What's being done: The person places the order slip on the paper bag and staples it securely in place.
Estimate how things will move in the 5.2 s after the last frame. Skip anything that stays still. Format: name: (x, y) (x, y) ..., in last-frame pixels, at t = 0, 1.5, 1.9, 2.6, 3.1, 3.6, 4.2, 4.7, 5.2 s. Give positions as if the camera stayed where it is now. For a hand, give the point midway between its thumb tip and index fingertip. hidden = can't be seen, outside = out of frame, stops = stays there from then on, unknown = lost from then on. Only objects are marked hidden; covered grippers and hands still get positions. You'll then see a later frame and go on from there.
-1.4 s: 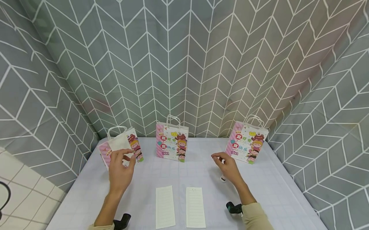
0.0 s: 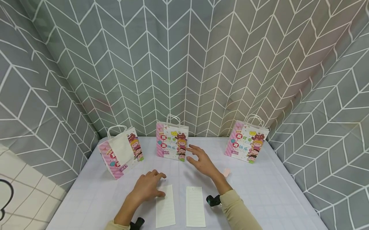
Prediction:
pink cartoon paper bag: (172, 141) (174, 144) (176, 147) (177, 153) (177, 158) (177, 162) (176, 167) stops
white paper order slip: (165, 206) (166, 204) (164, 201) (167, 188) (171, 176) (174, 168) stops
left hand: (164, 190) (165, 193) (163, 187) (165, 175) (167, 169) (168, 162) (169, 158) stops
right hand: (185, 154) (187, 156) (189, 158) (191, 164) (192, 168) (193, 170) (192, 174) stops

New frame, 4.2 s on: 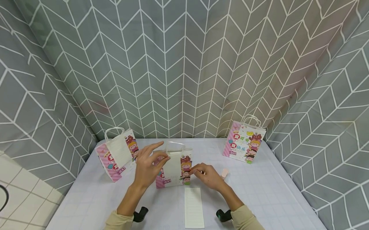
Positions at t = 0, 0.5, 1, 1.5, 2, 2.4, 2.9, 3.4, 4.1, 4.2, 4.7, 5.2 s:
right hand: (190, 175) (190, 177) (190, 177) (191, 178) (191, 179) (191, 173) (183, 156) (181, 157) (181, 157) (180, 157) (185, 155) (201, 159)

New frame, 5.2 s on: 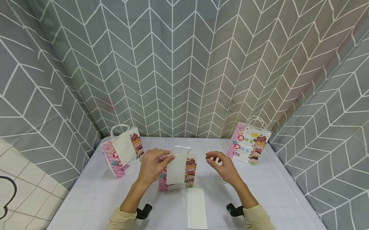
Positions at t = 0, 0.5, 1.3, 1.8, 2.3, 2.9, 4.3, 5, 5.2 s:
small pink stapler: (228, 175) (228, 175) (227, 175) (227, 175) (227, 174) (219, 170) (193, 140) (184, 148) (183, 149)
right hand: (206, 159) (220, 167) (227, 174) (227, 174) (225, 173) (216, 170) (191, 140) (179, 149) (177, 150)

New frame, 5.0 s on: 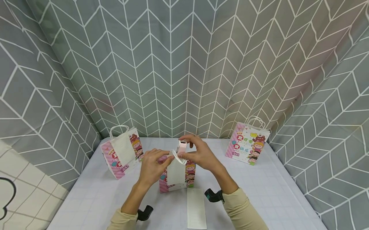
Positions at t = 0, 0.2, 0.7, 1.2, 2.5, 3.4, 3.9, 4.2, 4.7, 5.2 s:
right hand: (178, 149) (175, 150) (174, 152) (176, 153) (175, 153) (177, 155) stops

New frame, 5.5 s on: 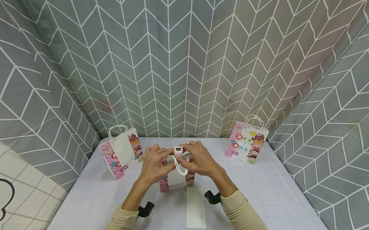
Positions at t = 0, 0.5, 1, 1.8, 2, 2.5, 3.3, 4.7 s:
pink cartoon paper bag: (177, 171) (177, 171) (177, 171) (177, 172) (177, 171) (177, 171) (176, 168) (171, 161)
white paper order slip: (176, 171) (176, 170) (177, 170) (177, 170) (177, 170) (177, 167) (175, 163) (171, 157)
small pink stapler: (178, 151) (179, 151) (179, 151) (178, 151) (179, 151) (184, 144) (195, 138) (205, 143)
left hand: (175, 159) (175, 159) (175, 160) (169, 161) (170, 161) (169, 161) (165, 156) (157, 154)
right hand: (176, 156) (177, 156) (176, 157) (176, 156) (176, 155) (182, 147) (194, 140) (203, 145)

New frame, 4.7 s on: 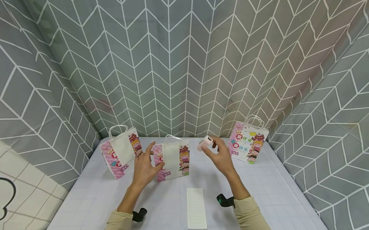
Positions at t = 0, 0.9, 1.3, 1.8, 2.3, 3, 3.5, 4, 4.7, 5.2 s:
pink cartoon paper bag: (171, 161) (169, 157) (166, 155) (163, 154) stops
white paper order slip: (171, 157) (168, 153) (165, 151) stops
small pink stapler: (205, 143) (210, 154) (213, 161) (221, 171) (228, 175) stops
left hand: (157, 153) (153, 155) (150, 155) (148, 154) (148, 154) (148, 155) (147, 155) (143, 150) (146, 154) (164, 161)
right hand: (203, 145) (210, 153) (213, 161) (221, 168) (228, 172) (231, 174) (231, 174) (243, 162) (251, 159) (251, 159)

